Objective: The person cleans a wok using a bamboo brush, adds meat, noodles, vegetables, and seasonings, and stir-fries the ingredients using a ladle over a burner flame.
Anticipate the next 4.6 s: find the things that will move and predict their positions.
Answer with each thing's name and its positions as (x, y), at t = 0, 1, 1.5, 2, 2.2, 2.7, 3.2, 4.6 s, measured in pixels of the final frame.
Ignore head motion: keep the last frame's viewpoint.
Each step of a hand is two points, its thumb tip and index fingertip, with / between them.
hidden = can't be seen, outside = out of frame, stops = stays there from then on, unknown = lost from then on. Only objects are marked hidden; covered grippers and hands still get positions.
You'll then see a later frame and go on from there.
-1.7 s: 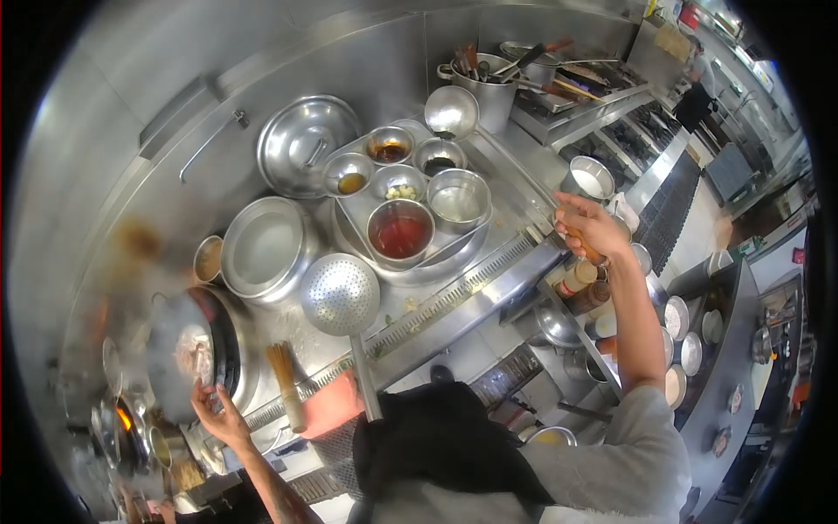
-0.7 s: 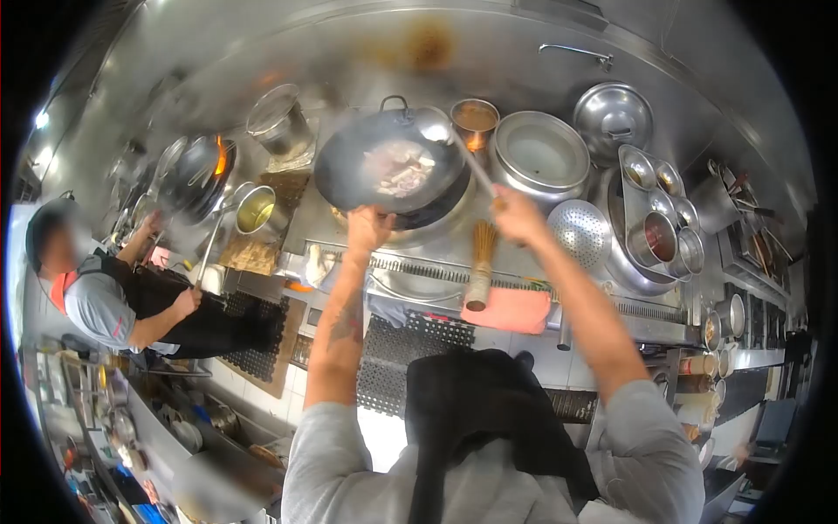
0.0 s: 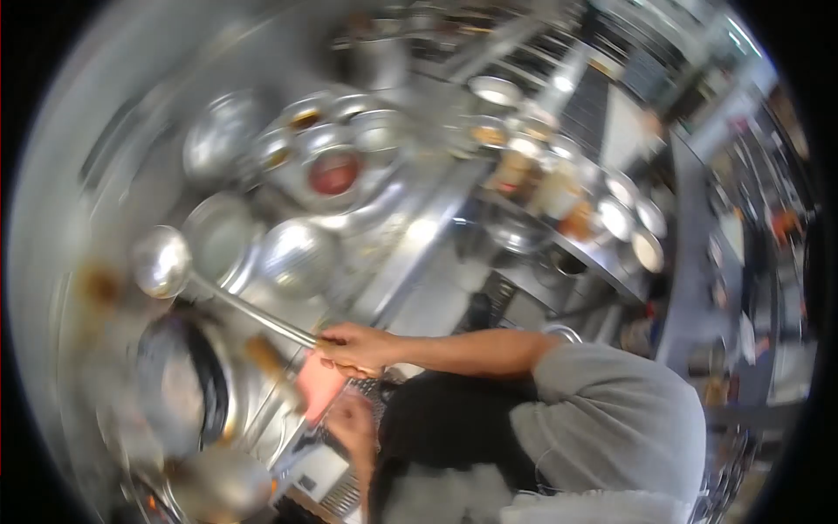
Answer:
long steel ladle with wooden handle: (236, 304) (518, 113) (522, 106) (546, 118) (545, 124) (556, 128) (524, 114) outside
squeeze bottle of amber sauce: (513, 170) (513, 170) (513, 170) (513, 170) (513, 170) (513, 170) (513, 170) (457, 125)
small metal spoon: hidden hidden hidden hidden (569, 151) (580, 127) (543, 139) hidden
left hand: (337, 379)/(342, 373) (537, 150)/(533, 153) (536, 139)/(534, 142) (550, 141)/(550, 146) (550, 149)/(549, 153) (556, 151)/(554, 155) (534, 143)/(534, 148) (502, 152)/(440, 112)
right hand: (318, 351)/(316, 357) (555, 111)/(555, 112) (558, 126)/(554, 129) (592, 120)/(587, 122) (586, 150)/(580, 152) (595, 122)/(590, 125) (558, 135)/(554, 137) (494, 36)/(472, 21)

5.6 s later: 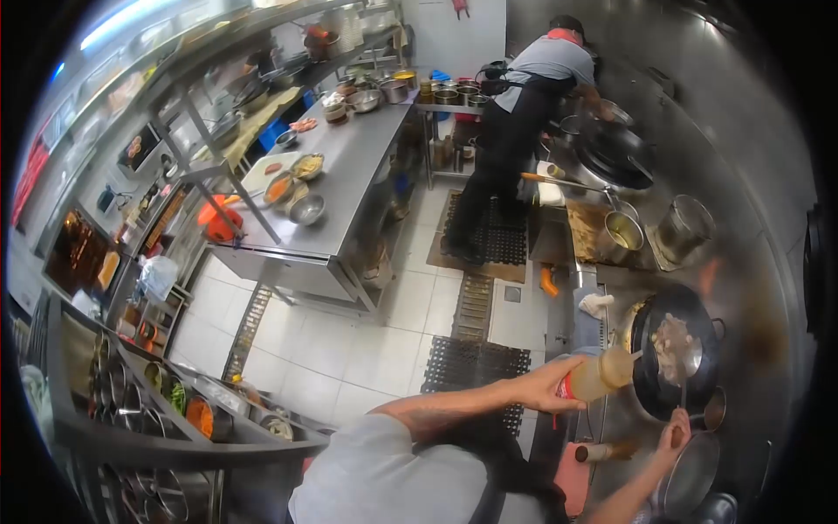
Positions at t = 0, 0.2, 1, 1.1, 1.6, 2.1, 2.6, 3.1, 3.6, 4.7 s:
long steel ladle with wooden handle: (685, 384) (686, 392) (687, 409) (686, 415) (692, 413) (687, 412) outside outside outside (687, 400)
squeeze bottle of amber sauce: (598, 376) (615, 354) (689, 323) (696, 315) (692, 290) (688, 328) hidden outside hidden hidden
squeeze bottle of dark sauce: outside outside outside outside outside outside outside outside hidden (680, 318)
left hand: (580, 408)/(597, 364) (599, 384)/(610, 345) (672, 320)/(684, 306) (685, 309)/(695, 300) (686, 280)/(688, 276) (672, 346)/(676, 323) unknown
right hand: (686, 414)/(686, 415) (684, 421)/(682, 419) (660, 448)/(659, 441) (662, 446)/(660, 439) (670, 434)/(668, 430) (658, 441)/(666, 436) outside outside outside (663, 424)/(664, 422)

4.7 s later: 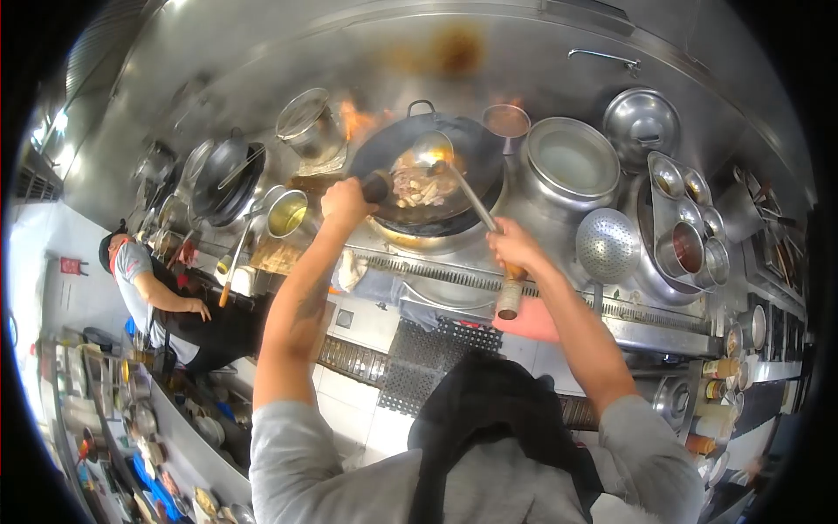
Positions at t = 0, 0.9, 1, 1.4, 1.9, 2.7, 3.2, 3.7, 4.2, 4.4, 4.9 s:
long steel ladle with wooden handle: (469, 195) (701, 318) (723, 350) (659, 291) (441, 186) (404, 223) (420, 216) (435, 224) (507, 347) hidden hidden
squeeze bottle of dark sauce: (372, 190) (739, 376) (735, 387) hidden hidden hidden hidden hidden hidden hidden hidden
left hand: (369, 211)/(355, 194) (736, 389)/(741, 365) (729, 404)/(737, 386) (717, 437)/(719, 424) (434, 224)/(430, 222) (415, 221)/(415, 221) (421, 219)/(420, 219) (416, 226)/(414, 225) (412, 430)/(414, 432) (351, 454)/(366, 457) outside
right hand: (488, 235)/(488, 227) (613, 350)/(616, 326) (630, 378)/(636, 355) (605, 362)/(613, 339) (498, 241)/(500, 220) (475, 278)/(468, 258) (454, 225)/(447, 223) (464, 292)/(472, 278) (523, 358)/(532, 342) (385, 328)/(382, 305) (222, 496)/(221, 492)

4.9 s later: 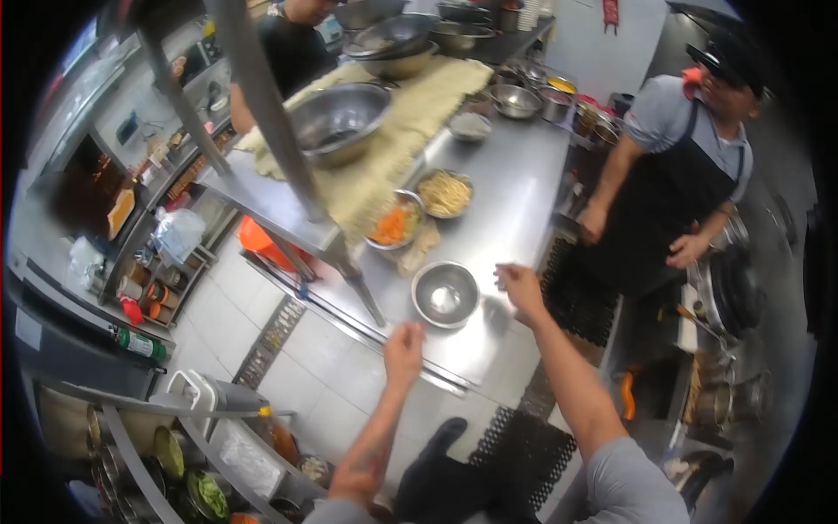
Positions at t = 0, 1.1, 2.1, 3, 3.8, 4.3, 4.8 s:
steel noodle bowl: (444, 194) (689, 427) (720, 462) (466, 178) hidden hidden hidden
steel vegetable bowl: (392, 223) hidden hidden (396, 220) (683, 435) (538, 362) (533, 383)
yellow noodles: (444, 194) (690, 429) (698, 507) stops
chopped carrots and cabbage: (392, 225) hidden hidden (396, 222) (684, 434) (538, 364) (533, 383)
left hand: (418, 326)/(422, 331) (705, 459)/(705, 453) (712, 466)/(709, 461) (437, 228)/(428, 224) (640, 420)/(640, 417) (500, 357)/(495, 351) (609, 424)/(607, 425)
right hand: (499, 274)/(498, 266) (693, 507)/(694, 500) outside (564, 440)/(569, 421) outside outside outside

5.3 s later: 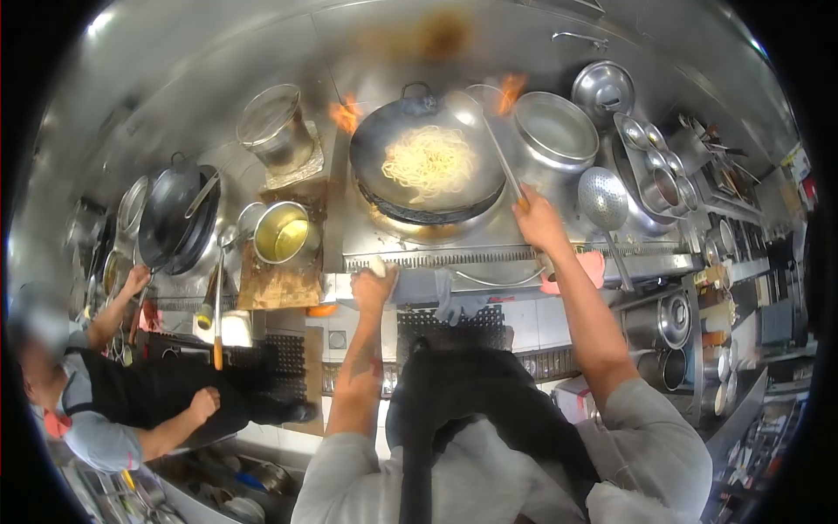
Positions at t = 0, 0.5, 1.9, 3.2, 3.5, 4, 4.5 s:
long steel ladle with wooden handle: (499, 155) (477, 193) (509, 193) (510, 209) (466, 147) (474, 181) (575, 268)
small white cloth: (377, 269) (412, 263) (432, 209) (427, 239) (410, 274) stops
left hand: (398, 271)/(369, 275) (403, 247)/(420, 246) (440, 198)/(445, 199) (423, 217)/(433, 222) (419, 272)/(399, 273) (483, 206)/(469, 205) (458, 352)/(452, 352)
right hand: (516, 205)/(521, 180) (539, 237)/(531, 212) (583, 269)/(568, 236) (519, 288)/(527, 271) (497, 184)/(498, 169) (518, 255)/(517, 257) (584, 322)/(588, 310)

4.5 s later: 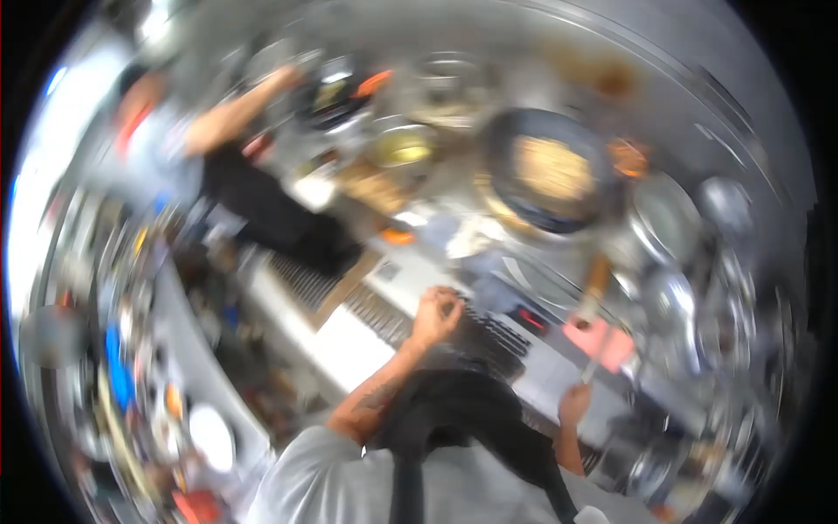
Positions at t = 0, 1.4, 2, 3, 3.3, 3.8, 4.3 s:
steel vegetable bowl: (174, 401) (175, 336) (586, 133) (529, 119) (218, 363) (178, 391) hidden
chopped carrots and cabbage: hidden (218, 315) (530, 132) (553, 168) stops
left hand: (459, 302)/(454, 299) (194, 343)/(197, 343) (527, 117)/(521, 121) (444, 149)/(447, 151) (248, 355)/(249, 352) (199, 386)/(204, 383) (378, 292)/(376, 291)
right hand: (576, 380)/(587, 374) (502, 401)/(507, 386) (518, 324)/(521, 328) (535, 328)/(535, 325) (546, 312)/(539, 314) (541, 313)/(533, 311) (521, 347)/(522, 345)

